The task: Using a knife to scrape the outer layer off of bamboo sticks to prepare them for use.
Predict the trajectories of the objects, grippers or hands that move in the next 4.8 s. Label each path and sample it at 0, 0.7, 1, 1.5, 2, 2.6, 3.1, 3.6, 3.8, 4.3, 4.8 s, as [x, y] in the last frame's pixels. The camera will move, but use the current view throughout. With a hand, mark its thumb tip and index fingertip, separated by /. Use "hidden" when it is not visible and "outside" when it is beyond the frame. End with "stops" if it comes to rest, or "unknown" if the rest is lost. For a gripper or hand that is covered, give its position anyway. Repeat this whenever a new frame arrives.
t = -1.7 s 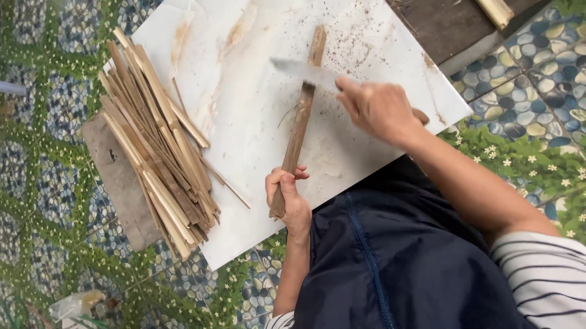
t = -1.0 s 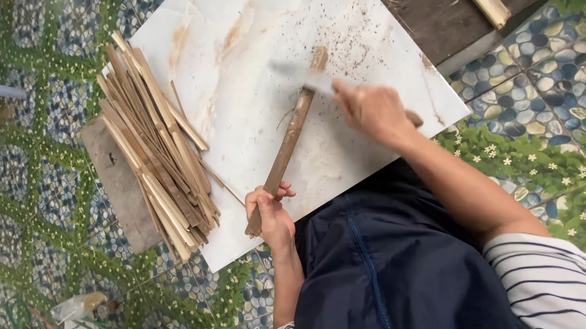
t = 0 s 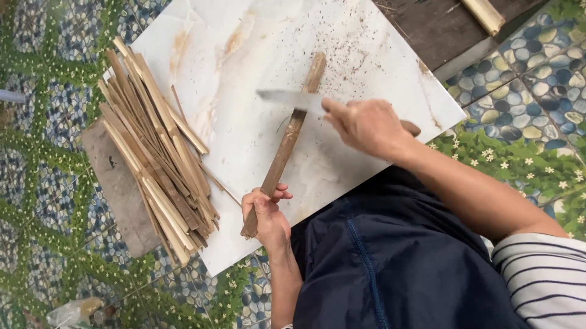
steel knife with wooden handle: [316, 104] [313, 125] [338, 86] [344, 83] [322, 109] [338, 70] [317, 106] [371, 70] [340, 111] [331, 130] [343, 90]
left hand: [255, 197]/[268, 201] [245, 197]/[261, 200] [259, 192]/[255, 189] [283, 196]/[277, 186] [276, 193]/[274, 187] [271, 192]/[271, 187] [266, 191]/[266, 185] [279, 197]/[270, 189] [280, 193]/[272, 193] [282, 191]/[273, 199] [283, 191]/[272, 203]
right hand: [331, 115]/[324, 102] [330, 140]/[322, 122] [354, 97]/[349, 90] [358, 97]/[354, 87] [340, 127]/[331, 114] [352, 86]/[347, 78] [333, 126]/[325, 112] [381, 88]/[378, 72] [358, 127]/[351, 113] [351, 144]/[339, 132] [364, 108]/[353, 98]

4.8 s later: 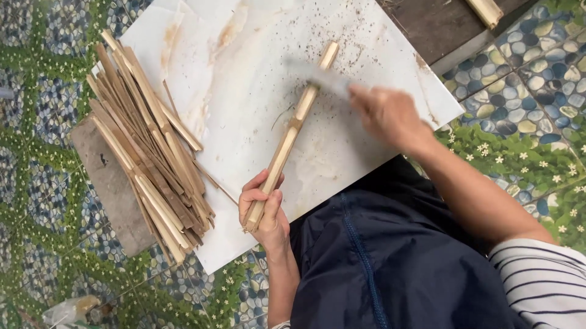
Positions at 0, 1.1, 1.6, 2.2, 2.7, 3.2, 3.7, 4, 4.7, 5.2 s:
bamboo stick: [290, 136] [289, 136] [289, 139] [292, 140] [290, 143] [288, 140] [290, 131] [295, 128] [305, 106] [304, 108]
steel knife with wooden handle: [339, 85] [331, 80] [340, 66] [325, 85] [336, 70] [306, 142] [311, 138] [315, 133] [317, 145] [318, 139]
left hand: [278, 188]/[267, 200] [277, 189]/[267, 201] [278, 190]/[271, 202] [282, 192]/[277, 206] [282, 192]/[276, 205] [281, 185]/[274, 201] [281, 180]/[273, 196] [294, 200]/[264, 167] [294, 179]/[292, 164] [297, 181]/[292, 167]
right hand: [360, 103]/[349, 93] [347, 98]/[342, 94] [357, 88]/[348, 77] [347, 102]/[333, 92] [346, 90]/[349, 103] [331, 157]/[314, 146] [330, 154]/[319, 143] [336, 148]/[326, 136] [334, 160]/[323, 149] [341, 153]/[327, 143]

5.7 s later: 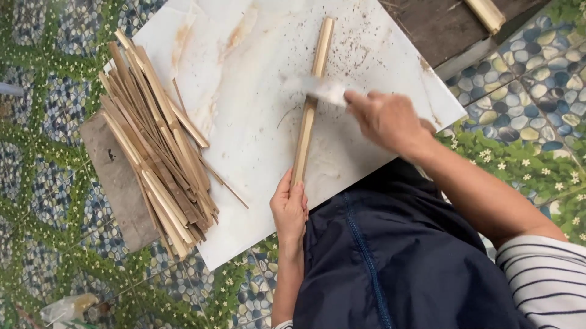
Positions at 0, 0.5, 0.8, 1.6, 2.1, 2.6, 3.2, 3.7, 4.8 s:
bamboo stick: [309, 112] [300, 113] stops
steel knife with wooden handle: [337, 94] [312, 152] [311, 139] [310, 148] [316, 118] [308, 135] [330, 86] [312, 129] [316, 111]
left hand: [299, 183]/[293, 168] [293, 180]/[288, 166] [291, 181]/[285, 168] [292, 184]/[286, 169] [292, 182]/[287, 169] [288, 183]/[283, 170] stops
right hand: [355, 110]/[347, 102] [331, 159]/[319, 148] [328, 153]/[317, 142] [328, 156]/[316, 148] [333, 129]/[324, 117] [329, 150]/[314, 138] [347, 103]/[337, 92] [326, 144]/[316, 132] [333, 128]/[318, 113]

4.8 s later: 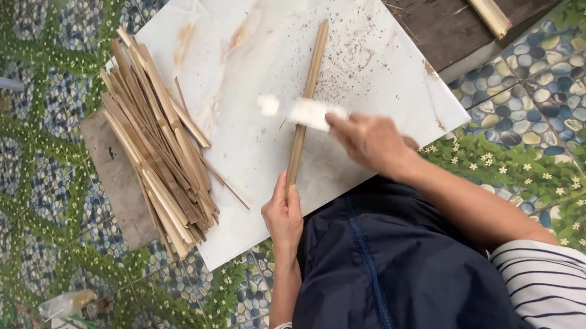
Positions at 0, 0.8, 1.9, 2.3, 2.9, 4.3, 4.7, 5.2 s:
bamboo stick: [303, 115] [304, 115] [300, 116] [297, 114] [295, 112] [303, 115] [301, 117] [320, 109]
steel knife with wooden handle: [320, 114] [316, 131] [314, 149] [309, 161] [314, 130] [337, 93] [319, 124] [352, 68]
left hand: [292, 190]/[286, 175] [291, 192]/[286, 178] [285, 187]/[282, 173] [286, 184]/[289, 170] [286, 183]/[289, 172] [292, 186]/[296, 174] [288, 186]/[298, 182] [311, 202]/[311, 183]
right hand: [337, 132]/[322, 117] [338, 145]/[320, 133] [330, 161]/[319, 149] [326, 173]/[315, 160] [330, 145]/[320, 132] [352, 107]/[343, 94] [336, 134]/[327, 123] [328, 115]/[338, 103]

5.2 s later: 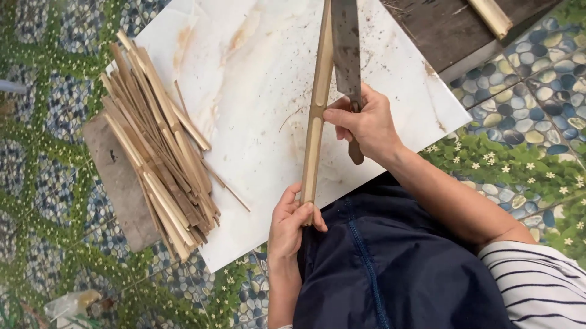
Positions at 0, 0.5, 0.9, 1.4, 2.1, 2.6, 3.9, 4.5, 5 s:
bamboo stick: [318, 110] [310, 124] [314, 135] [312, 145] [312, 148] [312, 151] [257, 140] [289, 139] [308, 139]
steel knife with wooden handle: [349, 69] [326, 69] [328, 148] [329, 153] [339, 127] [342, 108] [267, 136] [304, 127] [315, 163]
left hand: [311, 204]/[310, 184] [310, 187]/[315, 169] [309, 185]/[309, 163] [308, 183]/[308, 161] [308, 186]/[306, 162] [309, 192]/[308, 167] [262, 141]/[263, 125] [259, 173]/[247, 162] [281, 189]/[282, 188]
right hand: [326, 116]/[336, 104] [326, 131]/[324, 89] [355, 164]/[341, 146] [349, 168]/[338, 152] [355, 142]/[344, 127] [358, 124]/[349, 109] [303, 156]/[284, 96] [330, 147]/[317, 127] [342, 181]/[324, 163]

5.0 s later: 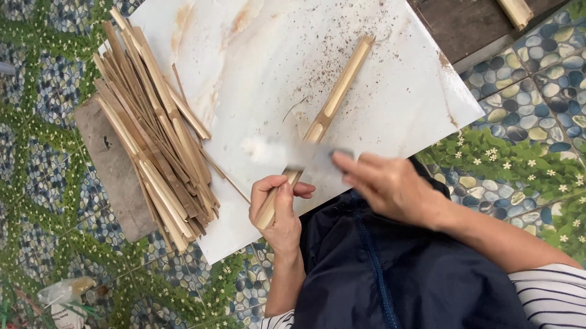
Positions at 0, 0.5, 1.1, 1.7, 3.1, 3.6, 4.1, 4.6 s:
steel knife with wooden handle: [321, 158] [342, 118] [333, 147] [331, 152] [341, 122] [325, 155] [351, 107] [334, 125]
right hand: [348, 177]/[331, 157] [365, 139]/[353, 120] [359, 169]/[344, 151] [359, 175]/[343, 155] [364, 146]/[352, 128] [357, 175]/[342, 158] [366, 135]/[363, 123] [354, 149]/[347, 136]

